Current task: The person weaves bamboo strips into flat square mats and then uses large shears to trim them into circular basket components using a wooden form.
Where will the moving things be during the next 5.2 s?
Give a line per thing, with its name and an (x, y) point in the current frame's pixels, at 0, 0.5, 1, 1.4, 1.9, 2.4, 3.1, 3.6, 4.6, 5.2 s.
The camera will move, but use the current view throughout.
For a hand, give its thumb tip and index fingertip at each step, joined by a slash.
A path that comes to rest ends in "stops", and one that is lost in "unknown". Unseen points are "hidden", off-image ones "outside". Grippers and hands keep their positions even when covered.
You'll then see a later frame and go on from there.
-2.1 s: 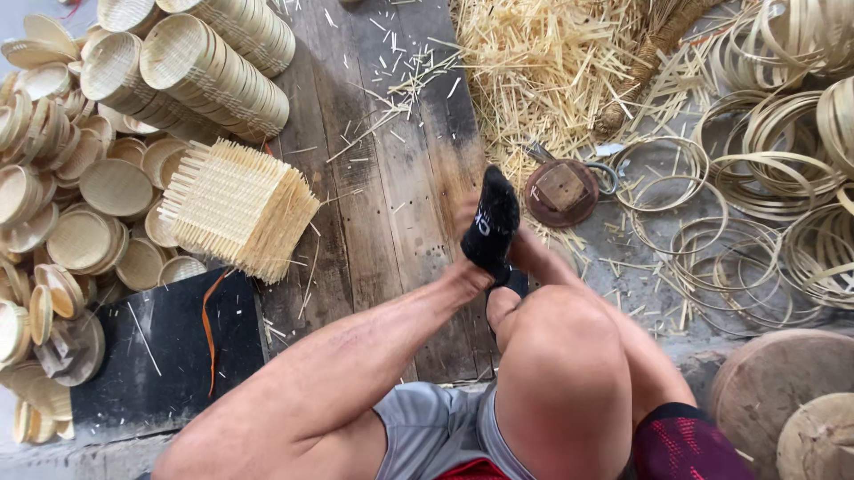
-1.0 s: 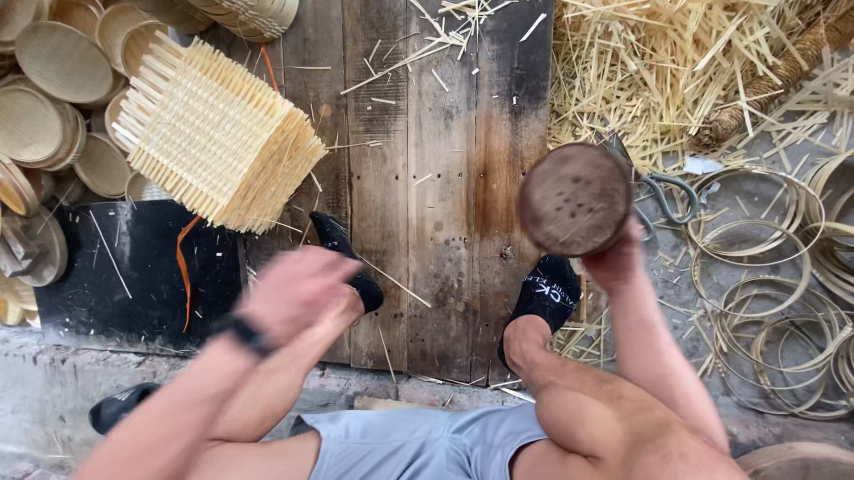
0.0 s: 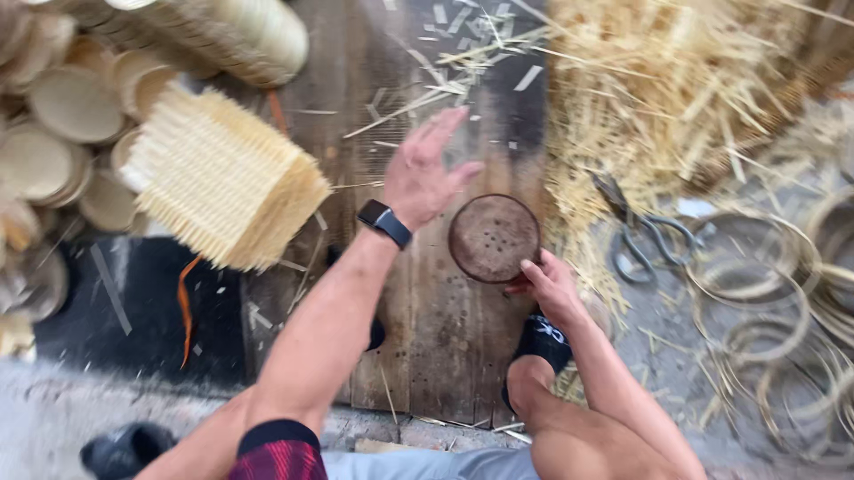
woven bamboo mat: (207, 171) (217, 181) (213, 118) (497, 223) stops
thin bamboo ring: hidden hidden hidden hidden hidden (752, 260) (564, 298) (529, 307) (518, 252) (494, 229)
left hand: (465, 170)/(453, 103) (253, 216)/(211, 182) (235, 183)/(229, 159) (485, 275)/(476, 245) (447, 236)/(443, 223) (400, 209)/(370, 193) (515, 235)/(528, 245) (483, 196)/(502, 256) (462, 184)/(457, 208) (450, 227)/(447, 217)
right hand: (523, 262)/(514, 254) (533, 263)/(525, 265) (554, 239)/(545, 240) (534, 235)/(541, 225) (541, 231)/(555, 218) (732, 271)/(729, 270) (563, 248)/(572, 231) (514, 258)/(502, 241) (576, 187)/(561, 227) (536, 222)/(543, 212)

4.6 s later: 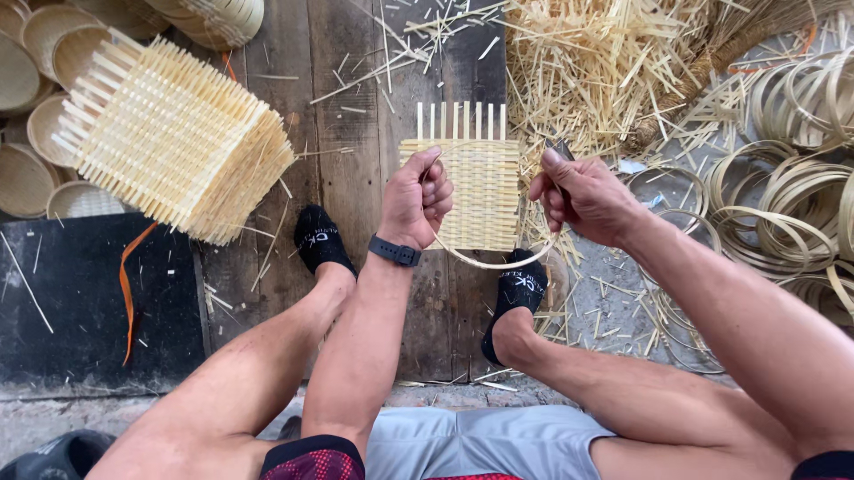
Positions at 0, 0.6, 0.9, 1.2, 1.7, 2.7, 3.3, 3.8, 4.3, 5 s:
woven bamboo mat: (464, 187) (464, 187) (464, 187) (464, 187) (464, 187) (476, 191) (461, 190) (479, 166) (464, 235) (465, 206)
thin bamboo ring: (491, 220) (462, 201) (461, 202) (464, 201) (465, 199) (471, 200) (462, 197) (479, 169) (460, 233) (463, 206)
large metal shears: (593, 186) (593, 186) (593, 186) (593, 186) (593, 186) (593, 186) (593, 186) (593, 186) (585, 218) (583, 215)
left hand: (434, 147)/(429, 174) (417, 198)/(413, 188) (419, 201)/(411, 191) (418, 200)/(413, 195) (420, 197)/(413, 191) (473, 148)/(469, 146) (464, 141)/(461, 148) (474, 192)/(462, 171) (432, 253)/(427, 234) (474, 227)/(466, 173)
right hand: (550, 152)/(534, 194) (504, 193)/(511, 183) (507, 194)/(514, 186) (510, 195)/(517, 186) (510, 196)/(517, 188) (463, 240)/(467, 261) (477, 144)/(483, 157) (673, 184)/(679, 191) (584, 247)/(609, 220) (550, 237)/(551, 247)

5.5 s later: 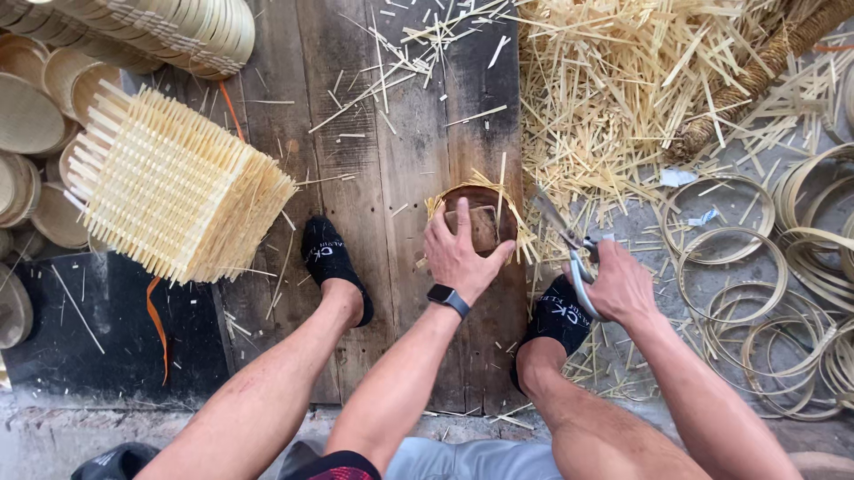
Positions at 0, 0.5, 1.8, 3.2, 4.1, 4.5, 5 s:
round wooden form: (478, 225) (496, 231) (494, 230) (494, 230) (494, 237) (494, 235) (487, 229)
thin bamboo ring: (476, 225) (489, 232) (489, 230) (489, 229) (491, 237) (492, 235) (483, 228)
large metal shears: (576, 253) (564, 226) (553, 228) (576, 239) (583, 222) (580, 211) (621, 215)
left hand: (506, 249)/(470, 196) (511, 257)/(499, 206) (509, 248)/(471, 207) (516, 266)/(497, 214) (498, 267)/(511, 215) (500, 268)/(519, 214) (488, 257)/(504, 217)
right hand: (561, 264)/(592, 261) (569, 242)/(599, 230) (556, 248)/(589, 227) (588, 241)/(606, 230) (584, 240)/(615, 224) (589, 239)/(612, 222) (614, 247)/(651, 253)

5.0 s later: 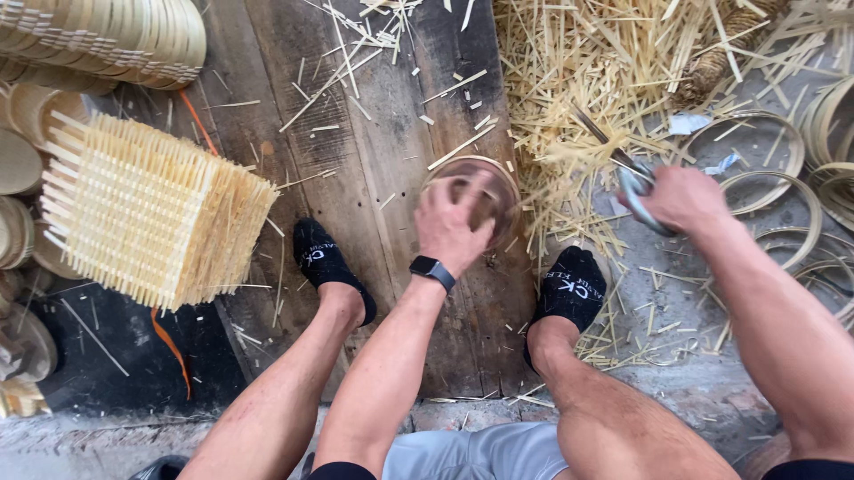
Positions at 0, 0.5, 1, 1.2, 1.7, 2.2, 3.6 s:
round wooden form: (478, 200) (470, 206) (457, 211) (479, 205) (483, 209) (486, 211) (522, 205)
woven bamboo mat: (475, 200) (470, 206) hidden hidden hidden hidden (451, 207)
thin bamboo ring: (474, 200) (468, 206) (457, 210) (479, 202) (483, 208) (486, 210) (451, 207)
large metal shears: (624, 167) (659, 144) (588, 136) stops
left hand: (483, 229)/(495, 185) (494, 223)/(466, 169) (443, 162)/(431, 158) (478, 153)/(472, 147) (462, 156)/(456, 149) (449, 200)/(442, 196) (399, 173)/(417, 175)
right hand: (620, 202)/(662, 203) (643, 163)/(671, 157) (584, 166)/(605, 157) (533, 188)/(541, 178) (523, 196)/(526, 195) (529, 209)/(530, 212) (531, 216)/(534, 185)

